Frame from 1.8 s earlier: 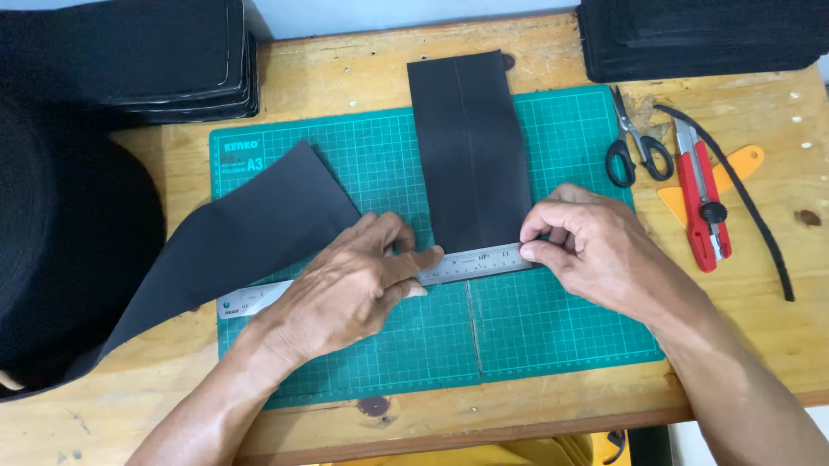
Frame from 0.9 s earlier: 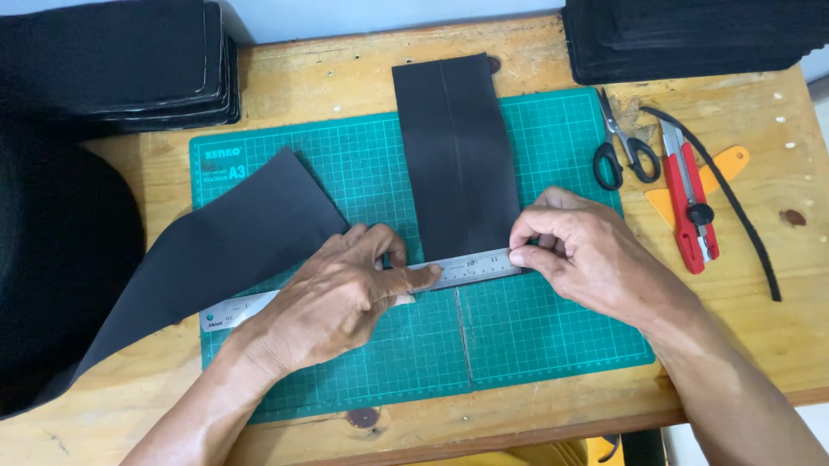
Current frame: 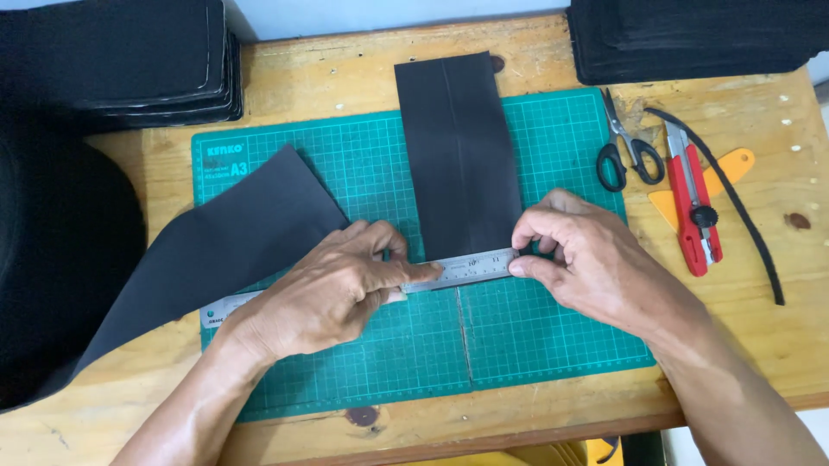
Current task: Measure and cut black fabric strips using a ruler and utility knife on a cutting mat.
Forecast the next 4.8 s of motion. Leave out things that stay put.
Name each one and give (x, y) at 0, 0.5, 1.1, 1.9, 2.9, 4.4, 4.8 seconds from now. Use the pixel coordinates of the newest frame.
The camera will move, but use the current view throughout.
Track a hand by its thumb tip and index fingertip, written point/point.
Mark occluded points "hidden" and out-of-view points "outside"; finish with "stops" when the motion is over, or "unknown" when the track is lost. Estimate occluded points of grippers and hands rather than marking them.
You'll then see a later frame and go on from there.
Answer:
red utility knife: (693, 202) (693, 202) (693, 202) (696, 190) (575, 327) (549, 323) (544, 319)
left hand: (395, 289)/(442, 275) (417, 288)/(437, 277) (474, 274)/(519, 264) (477, 274)/(513, 258) (483, 269)/(523, 259) (476, 277)/(515, 258) (476, 274)/(515, 259)
right hand: (512, 271)/(519, 258) (512, 270)/(521, 261) (514, 270)/(525, 261) (683, 201)/(706, 185) (554, 325)/(548, 271) (537, 320)/(537, 273) (535, 328)/(535, 270)

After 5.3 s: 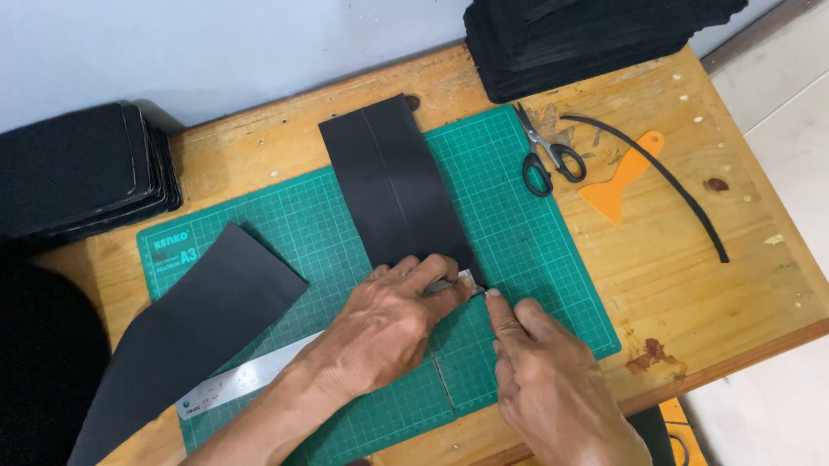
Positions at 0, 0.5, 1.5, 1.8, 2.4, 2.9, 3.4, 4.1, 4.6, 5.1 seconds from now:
steel ruler: (325, 343) (325, 344) (324, 341) (324, 341) (326, 342) (326, 341) (323, 342) (326, 345) (319, 355) (294, 329)
rectangular black fabric piece: (399, 195) (399, 195) (399, 195) (399, 195) (399, 195) (399, 195) (399, 195) (399, 195) (412, 199) (478, 324)
red utility knife: hidden hidden (518, 340) (517, 344) (522, 358) (601, 264) (621, 278) stops
left hand: (446, 308)/(470, 281) (440, 304)/(468, 282) (437, 303)/(467, 281) (435, 302)/(468, 282) (436, 300)/(469, 279) (436, 299)/(469, 279) (442, 299)/(471, 278) (436, 300)/(445, 275) (429, 304)/(430, 309) (403, 257)/(395, 258)
right hand: (500, 350)/(490, 289) (503, 359)/(496, 303) (500, 340)/(496, 290) (501, 343)/(492, 291) (528, 372)/(500, 311) (582, 265)/(576, 222) (503, 274)/(485, 281) (516, 284)/(488, 293) (533, 291)/(493, 295) (562, 448)/(582, 416)

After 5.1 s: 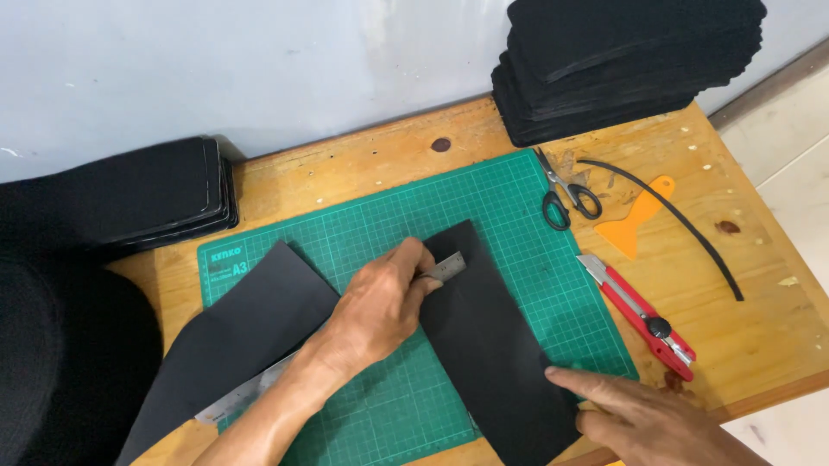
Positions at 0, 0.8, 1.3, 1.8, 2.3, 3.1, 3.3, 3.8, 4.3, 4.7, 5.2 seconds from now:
steel ruler: (330, 340) (335, 321) (334, 317) (333, 302) (334, 294) stops
left hand: (432, 281)/(424, 281) (427, 267)/(432, 249) (403, 276)/(417, 255) (390, 260)/(417, 251) (384, 254)/(413, 245) (392, 250)/(416, 238) stops
right hand: outside/(601, 450) (457, 255)/(451, 226) (461, 277)/(450, 233) (465, 271)/(454, 227) (461, 269)/(453, 224) (462, 269)/(453, 227) (461, 270)/(451, 228) (461, 268)/(456, 228) (461, 269)/(455, 228) (462, 269)/(455, 219) (463, 271)/(453, 217)

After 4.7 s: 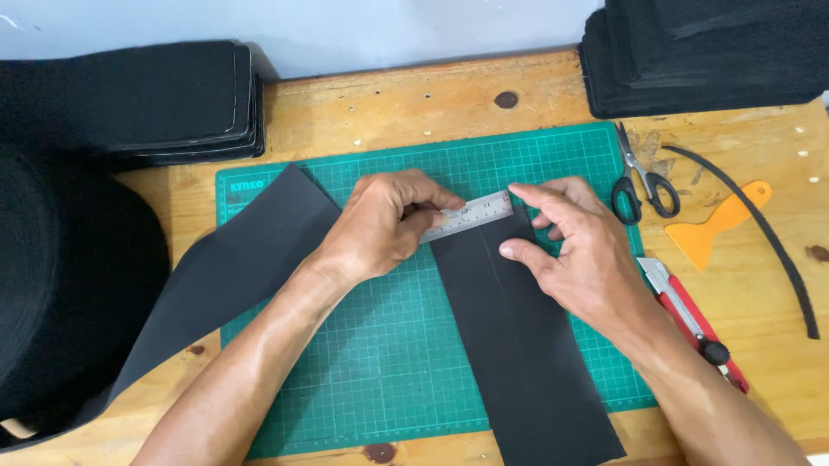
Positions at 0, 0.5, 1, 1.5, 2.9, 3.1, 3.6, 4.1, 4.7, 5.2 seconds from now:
red utility knife: (696, 328) (696, 328) (696, 328) (696, 328) (696, 328) (696, 328) (696, 328) (693, 322) (690, 317) (711, 289)
left hand: (437, 215)/(463, 205) (438, 215)/(461, 206) (438, 217)/(463, 207) (437, 217)/(462, 207) (439, 219)/(465, 218) (439, 210)/(463, 215) (457, 232)/(478, 213) (462, 230)/(482, 218) stops
right hand: (508, 247)/(512, 190) (508, 250)/(510, 187) (508, 250)/(504, 187) (508, 248)/(500, 213) (507, 248)/(498, 222) (506, 248)/(499, 220) (507, 249)/(500, 222) (603, 215)/(598, 184) (675, 330)/(695, 306) (687, 289)/(682, 278)

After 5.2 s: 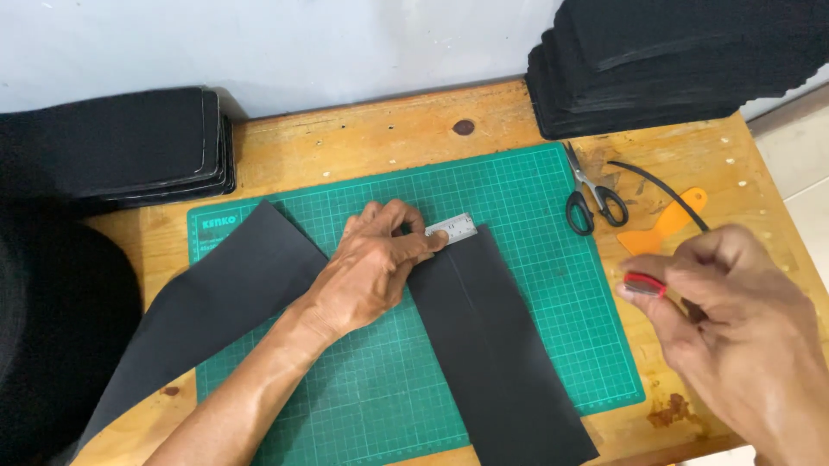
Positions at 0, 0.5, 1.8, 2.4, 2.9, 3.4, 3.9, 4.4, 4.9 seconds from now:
red utility knife: (654, 289) (524, 123) (492, 131) (474, 142) (471, 144) stops
left hand: (426, 249)/(448, 239) (420, 243)/(448, 256) (447, 275)/(469, 240) (444, 270)/(470, 242) (446, 269)/(470, 244) (443, 270)/(470, 244) (453, 282)/(472, 244) (453, 283)/(480, 243) (449, 281)/(481, 246)
right hand: (636, 290)/(631, 280) (576, 177)/(519, 114) (475, 187)/(465, 126) (466, 201)/(447, 144) (464, 205)/(447, 145) (464, 207)/(445, 143) (465, 211)/(451, 170) (463, 213)/(448, 161) (461, 210)/(453, 172)

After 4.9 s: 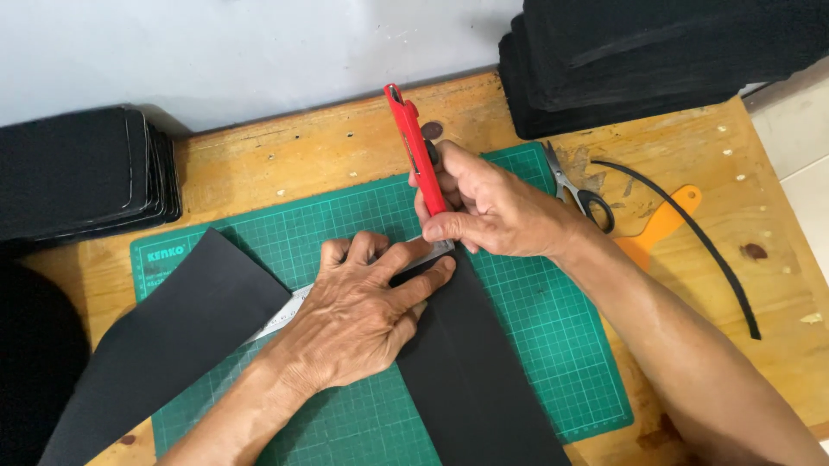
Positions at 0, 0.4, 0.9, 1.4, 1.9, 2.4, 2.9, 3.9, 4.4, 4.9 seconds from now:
steel ruler: (299, 304) (299, 304) (298, 304) (297, 302) (298, 301) (298, 300) (296, 302) (282, 316) (285, 304) (297, 302)
rectangular black fabric piece: (473, 368) (473, 368) (473, 368) (473, 368) (473, 368) (473, 368) (473, 368) (479, 375) (471, 354) (466, 336)
red utility knife: (418, 160) (423, 157) (431, 144) (427, 156) (426, 160) (425, 161) (419, 154) (475, 179) stops
left hand: (416, 306)/(450, 266) (417, 303)/(451, 267) (417, 302)/(450, 263) (418, 305)/(451, 263) (419, 301)/(451, 264) (416, 303)/(451, 262) (418, 305)/(450, 265) (426, 328)/(414, 250) (353, 279)/(352, 235) (336, 299)/(335, 253)
right hand: (421, 233)/(412, 187) (422, 228)/(414, 186) (423, 213)/(419, 176) (428, 224)/(414, 183) (430, 231)/(416, 187) (428, 236)/(420, 191) (420, 227)/(408, 180) (459, 255)/(467, 259) (461, 230)/(458, 226) (468, 219)/(471, 202)

